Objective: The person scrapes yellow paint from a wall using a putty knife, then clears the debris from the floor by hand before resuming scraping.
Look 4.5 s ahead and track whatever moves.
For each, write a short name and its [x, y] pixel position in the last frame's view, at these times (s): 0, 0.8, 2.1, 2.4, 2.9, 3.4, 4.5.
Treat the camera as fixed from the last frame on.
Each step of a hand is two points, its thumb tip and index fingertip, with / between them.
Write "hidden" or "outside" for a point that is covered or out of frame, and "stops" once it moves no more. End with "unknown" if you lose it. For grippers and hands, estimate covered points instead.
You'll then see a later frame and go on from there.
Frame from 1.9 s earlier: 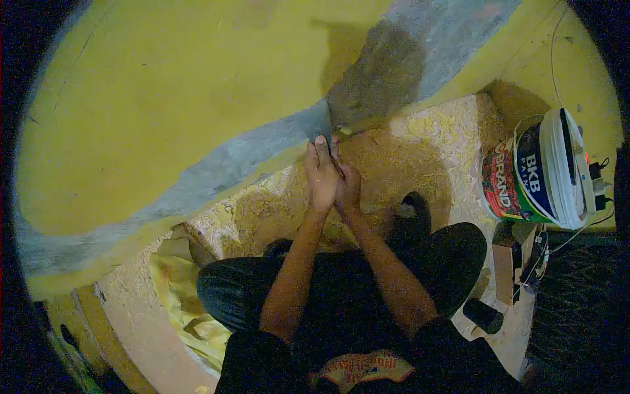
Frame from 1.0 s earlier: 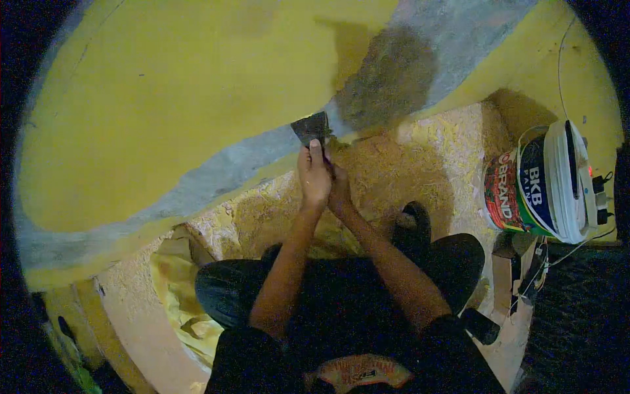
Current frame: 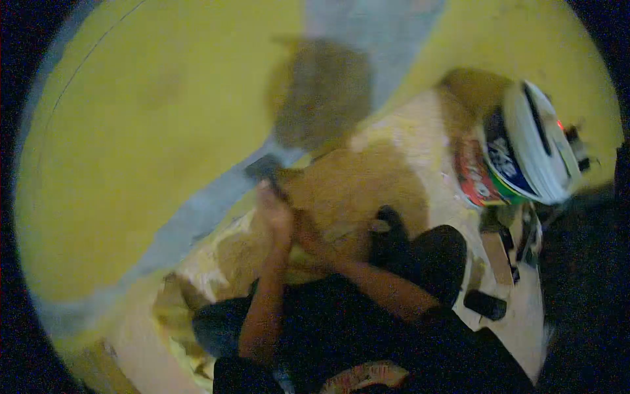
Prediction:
left hand: [266, 194]/[261, 185] [273, 179]/[285, 185] [270, 172]/[286, 171] [262, 175]/[282, 179] [259, 174]/[274, 183] [260, 175]/[272, 187] [260, 170]/[273, 180]
right hand: [284, 223]/[286, 231] [279, 215]/[278, 223] [287, 200]/[284, 195] [284, 203]/[280, 198] [278, 209]/[279, 194] [274, 216]/[278, 195] [278, 212]/[279, 191]

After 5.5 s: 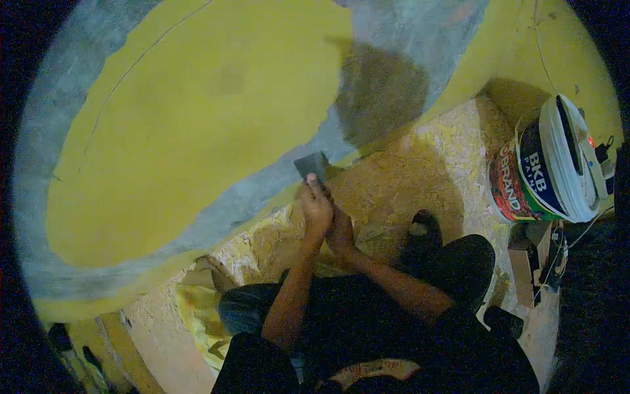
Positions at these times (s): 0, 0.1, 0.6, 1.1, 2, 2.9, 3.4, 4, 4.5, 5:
metal putty knife with wooden handle: [316, 174] [313, 166] [312, 162] [317, 164] [314, 167] [316, 168] [317, 165] [316, 169] [312, 160] [326, 158]
left hand: [313, 175]/[320, 187] [307, 168]/[323, 181] [308, 158]/[323, 164] [312, 166]/[320, 175] [310, 173]/[318, 184] [313, 165]/[321, 178] [314, 166]/[321, 176] [315, 170]/[322, 176] [313, 158]/[322, 172] [326, 159]/[332, 170]
right hand: [320, 209]/[322, 194] [322, 204]/[323, 193] [326, 193]/[329, 172] [324, 199]/[325, 186] [327, 202]/[328, 183] [325, 200]/[328, 184] [327, 203]/[327, 185] [325, 204]/[324, 188] [323, 200]/[324, 178] [332, 194]/[330, 190]

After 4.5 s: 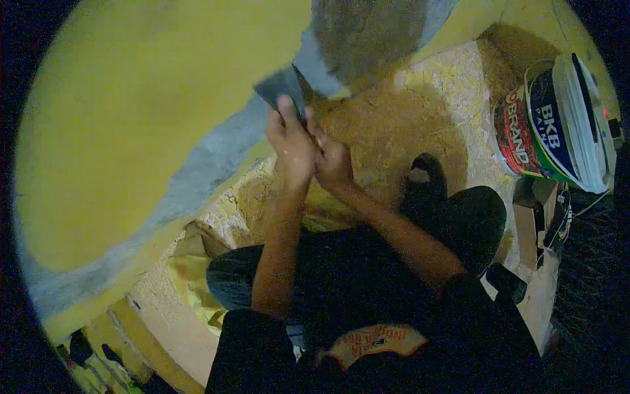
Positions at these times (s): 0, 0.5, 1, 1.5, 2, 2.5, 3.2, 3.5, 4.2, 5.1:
metal putty knife with wooden handle: [288, 99] [307, 96] [306, 94] [310, 94] [310, 95] [316, 101] [365, 132] [383, 154] [396, 176] [329, 192]
left hand: [287, 96]/[301, 112] [305, 96]/[314, 109] [304, 97]/[310, 109] [307, 93]/[317, 103] [308, 93]/[318, 106] [318, 102]/[325, 116] [332, 177]/[318, 160] [327, 179]/[322, 158] [348, 184]/[350, 172] [300, 178]/[314, 163]
right hand: [306, 145]/[306, 120] [317, 137]/[315, 134] [317, 139]/[318, 120] [314, 134]/[319, 112] [315, 139]/[318, 119] [325, 140]/[325, 136] [387, 161]/[383, 144] [412, 170]/[418, 153] [411, 164]/[414, 144] [306, 185]/[314, 178]

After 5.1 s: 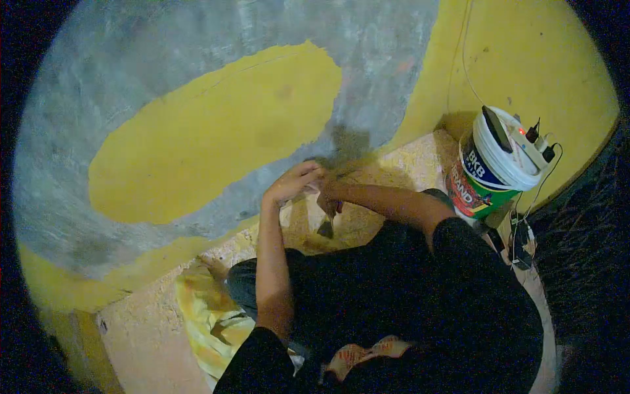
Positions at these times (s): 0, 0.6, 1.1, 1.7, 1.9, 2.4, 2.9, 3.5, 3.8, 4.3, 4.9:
metal putty knife with wooden handle: [327, 224] [346, 122] [344, 128] [346, 124] [345, 124] [346, 126] [346, 119] [348, 117] [352, 110] [351, 111] [356, 120]
left hand: [323, 175]/[328, 174] [350, 127]/[348, 134] [340, 129]/[344, 138] [353, 143]/[353, 148] [351, 143]/[351, 147] [350, 144]/[347, 146] [351, 140]/[351, 142] [351, 139]/[351, 141] [356, 130]/[354, 134] [355, 132]/[356, 133] [366, 136]/[365, 139]
right hand: [313, 216]/[317, 215] [368, 140]/[358, 143] [343, 129]/[339, 133] [343, 109]/[339, 114] [343, 109]/[339, 112] [346, 107]/[341, 111] [347, 101]/[342, 106] [348, 100]/[341, 107] [350, 95]/[345, 102] [349, 93]/[345, 101] [352, 111]/[351, 119]

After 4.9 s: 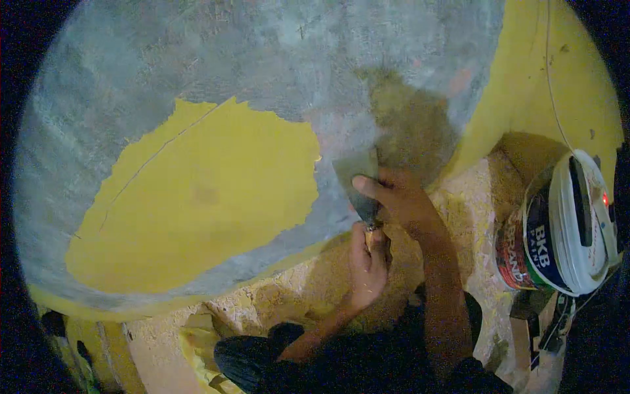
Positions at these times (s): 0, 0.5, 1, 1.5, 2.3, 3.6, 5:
metal putty knife with wooden handle: [363, 198] [354, 200] [349, 196] [346, 194] [350, 188] [348, 186] [343, 192]
left hand: [379, 230]/[379, 230] [373, 229]/[374, 231] [364, 231]/[361, 221] [359, 229]/[362, 231] [365, 221]/[365, 215] [362, 219]/[357, 204] [351, 231]/[354, 219]
right hand: [356, 185]/[357, 191] [341, 184]/[344, 191] [339, 171]/[338, 177] [335, 166]/[336, 175] [336, 155]/[334, 162] [334, 155]/[331, 164] [333, 156]/[329, 167]

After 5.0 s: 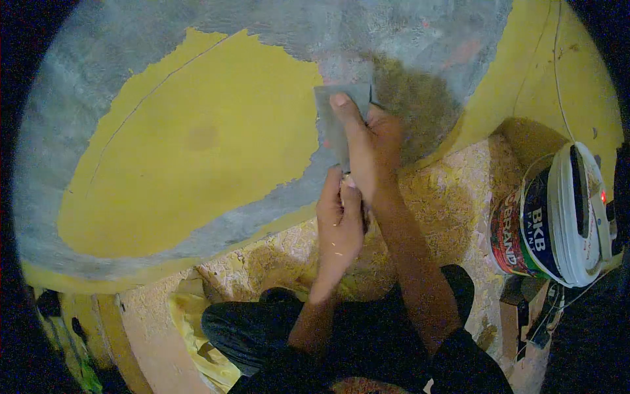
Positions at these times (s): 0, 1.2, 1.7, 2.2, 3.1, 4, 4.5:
metal putty knife with wooden handle: [345, 141] [351, 155] [350, 151] [352, 149] [350, 142] [352, 134] [350, 135]
left hand: [351, 183]/[354, 172] [368, 190]/[368, 188] [362, 185]/[364, 189] [362, 183]/[365, 186] [363, 173]/[367, 175] [365, 171]/[371, 174] [362, 173]/[368, 180]
right hand: [337, 101]/[332, 115] [341, 119]/[335, 132] [341, 118]/[337, 128] [344, 110]/[340, 123] [340, 95]/[338, 110] [339, 93]/[339, 110] [335, 94]/[336, 107]

